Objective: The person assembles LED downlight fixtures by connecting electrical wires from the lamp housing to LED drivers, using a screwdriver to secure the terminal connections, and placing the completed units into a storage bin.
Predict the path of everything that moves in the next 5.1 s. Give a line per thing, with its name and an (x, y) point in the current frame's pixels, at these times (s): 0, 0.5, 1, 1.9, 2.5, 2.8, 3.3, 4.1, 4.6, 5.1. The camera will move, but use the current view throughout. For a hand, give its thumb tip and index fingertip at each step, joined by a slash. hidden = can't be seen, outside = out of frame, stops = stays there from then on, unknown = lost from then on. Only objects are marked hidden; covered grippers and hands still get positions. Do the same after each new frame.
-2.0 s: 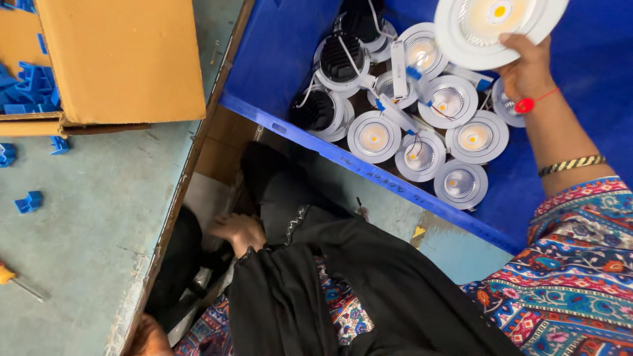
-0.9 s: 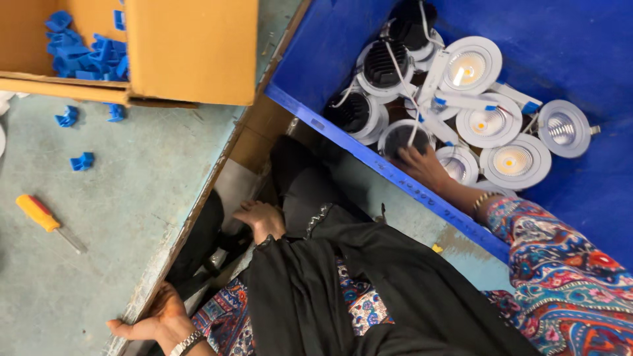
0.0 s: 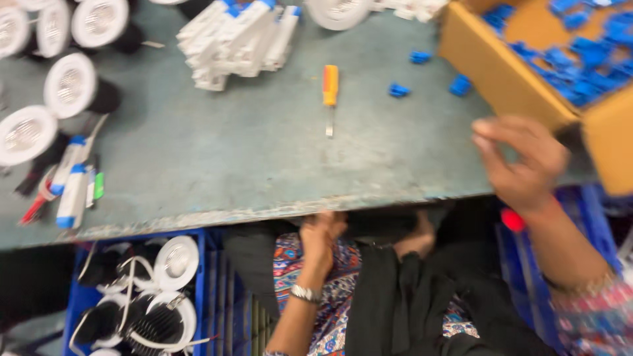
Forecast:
white LED downlight with black heat sink and white cable: (339, 10) (396, 24) (345, 35) (323, 203) (296, 173) (280, 169) (263, 163) (244, 177) stops
left hand: (330, 215)/(330, 210) (305, 284)/(279, 265) (335, 218)/(317, 196) (308, 205)/(314, 194) (281, 175)/(288, 178) (270, 170)/(278, 168) (263, 164)/(263, 164) (371, 181)/(375, 172) (375, 190)/(375, 184) (373, 189)/(372, 184)
right hand: (484, 139)/(488, 132) (406, 16)/outside (380, 41)/(387, 26) (410, 155)/(403, 152) (385, 175)/(380, 169) (385, 172)/(377, 170) (386, 171)/(382, 167) (387, 175)/(383, 169) (384, 178)/(383, 168) (384, 181)/(383, 180)

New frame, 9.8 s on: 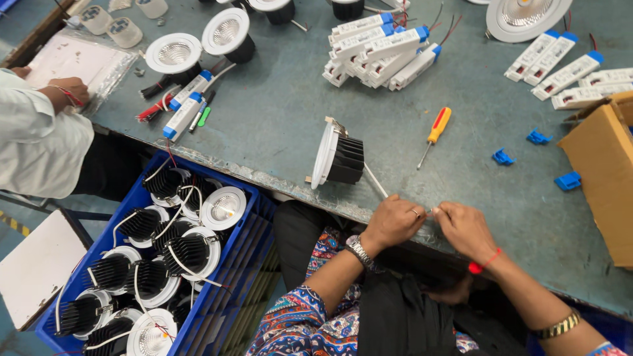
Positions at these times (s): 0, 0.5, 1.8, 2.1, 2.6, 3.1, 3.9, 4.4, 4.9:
white LED driver with blue end: (531, 55) (531, 55) (531, 55) (506, 15) (442, 84) (448, 153) (446, 154) (453, 159) (452, 165)
white LED driver with blue end: (550, 58) (550, 58) (550, 58) (517, 0) (458, 74) (464, 164) (469, 158) (480, 168) (479, 173)
left hand: (426, 218)/(419, 217) (424, 213)/(419, 211) (414, 196)/(414, 194) (415, 203)/(415, 197) (418, 198)/(418, 194) (421, 189)/(417, 188) (417, 187)/(414, 183) (401, 171)/(398, 176) (396, 175)/(394, 175)
right hand: (436, 212)/(443, 218) (439, 226)/(435, 208) (497, 50)/(508, 34) (482, 59)/(507, 38) (418, 124)/(440, 102) (447, 171)/(443, 147) (424, 168)/(433, 152) (427, 181)/(431, 155) (430, 184)/(433, 161)

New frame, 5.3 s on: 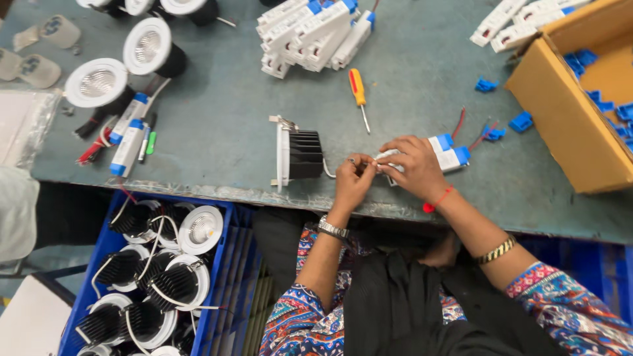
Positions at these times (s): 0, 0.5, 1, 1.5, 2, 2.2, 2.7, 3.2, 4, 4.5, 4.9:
yellow and red screwdriver: (359, 96) (359, 96) (359, 96) (356, 88) (407, 105) (396, 119) (373, 142) (371, 146) (366, 151) (370, 152) (373, 157)
white LED driver with blue end: (415, 150) (415, 159) (400, 159) stops
white LED driver with blue end: (430, 166) (414, 173) stops
left hand: (374, 162)/(372, 162) (378, 165)/(376, 167) (358, 163)/(357, 167) (360, 167)/(358, 167) (361, 167)/(359, 166) (362, 167)/(360, 166) (364, 167)/(361, 166) (366, 169)/(362, 168) (371, 170)/(366, 169) (371, 174)/(369, 169) (375, 171)/(374, 171)
right hand: (380, 170)/(381, 162) (390, 164)/(395, 163) (381, 104)/(379, 91) (359, 91)/(365, 53) (417, 109)/(445, 67) (402, 124)/(434, 79) (380, 151)/(395, 118) (378, 154)/(394, 123) (374, 157)/(387, 129) (383, 151)/(394, 123) (382, 154)/(390, 126)

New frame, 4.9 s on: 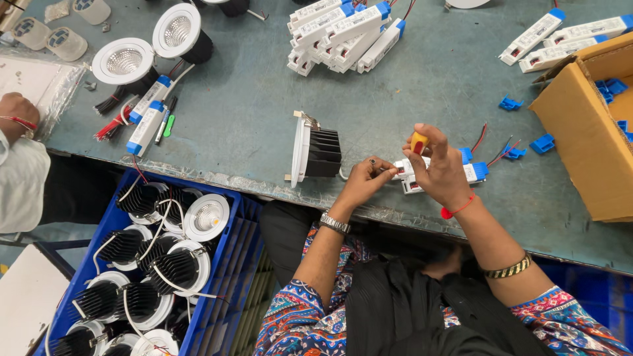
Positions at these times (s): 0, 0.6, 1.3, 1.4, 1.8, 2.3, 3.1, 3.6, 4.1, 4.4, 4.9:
yellow and red screwdriver: (417, 146) (416, 147) (417, 141) (417, 141) (420, 143) (415, 143) (422, 146) (421, 150) (417, 159) (431, 135) (408, 107)
left hand: (394, 171)/(392, 171) (393, 174)/(391, 171) (390, 171)/(387, 171) (389, 171)/(385, 171) (388, 172)/(385, 171) (387, 172)/(384, 170) (389, 174)/(386, 171) (394, 173)/(391, 171) (396, 179)/(394, 177) (395, 177)/(393, 169) (416, 185)/(405, 162)
right hand: (406, 152)/(420, 125) (405, 153)/(416, 125) (404, 149)/(417, 122) (403, 149)/(417, 123) (405, 150)/(419, 124) (402, 151)/(414, 125) (408, 155)/(429, 125) (413, 161)/(431, 131) (408, 168)/(426, 142) (423, 139)/(447, 114) (401, 115)/(386, 104)

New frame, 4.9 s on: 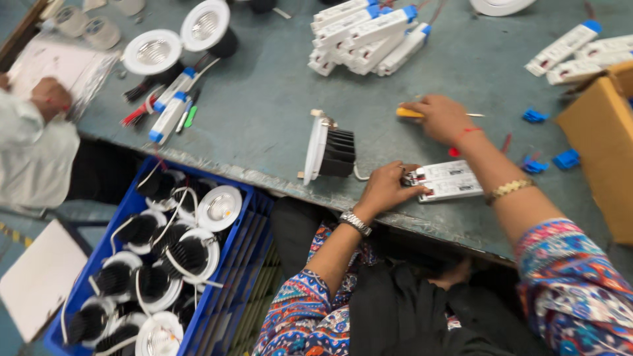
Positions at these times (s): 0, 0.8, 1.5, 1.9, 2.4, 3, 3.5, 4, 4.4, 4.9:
yellow and red screwdriver: (427, 114) (415, 122) stops
white LED driver with blue end: (447, 172) (449, 160) (442, 162) (451, 161) (454, 160) stops
small blue plastic terminal cap: (534, 166) (527, 152) (464, 153) (423, 162) (421, 160) (425, 159) (425, 158) (423, 160) (422, 159) (427, 153)
left hand: (428, 193)/(418, 168) (412, 179)/(409, 162) (408, 169)/(404, 168) (409, 170)/(404, 168) (410, 165)/(407, 165) (395, 253)/(399, 252) (414, 260)/(420, 257) (412, 265)/(417, 261) (424, 268)/(415, 262) (418, 157)/(417, 150)
right hand: (418, 120)/(403, 107) (509, 165)/(519, 151) (457, 165)/(458, 139) (421, 172)/(412, 157) (420, 172)/(411, 154) (421, 171)/(414, 149) (423, 169)/(416, 148) (421, 170)/(416, 149) (420, 169)/(416, 149) (426, 167)/(421, 141)

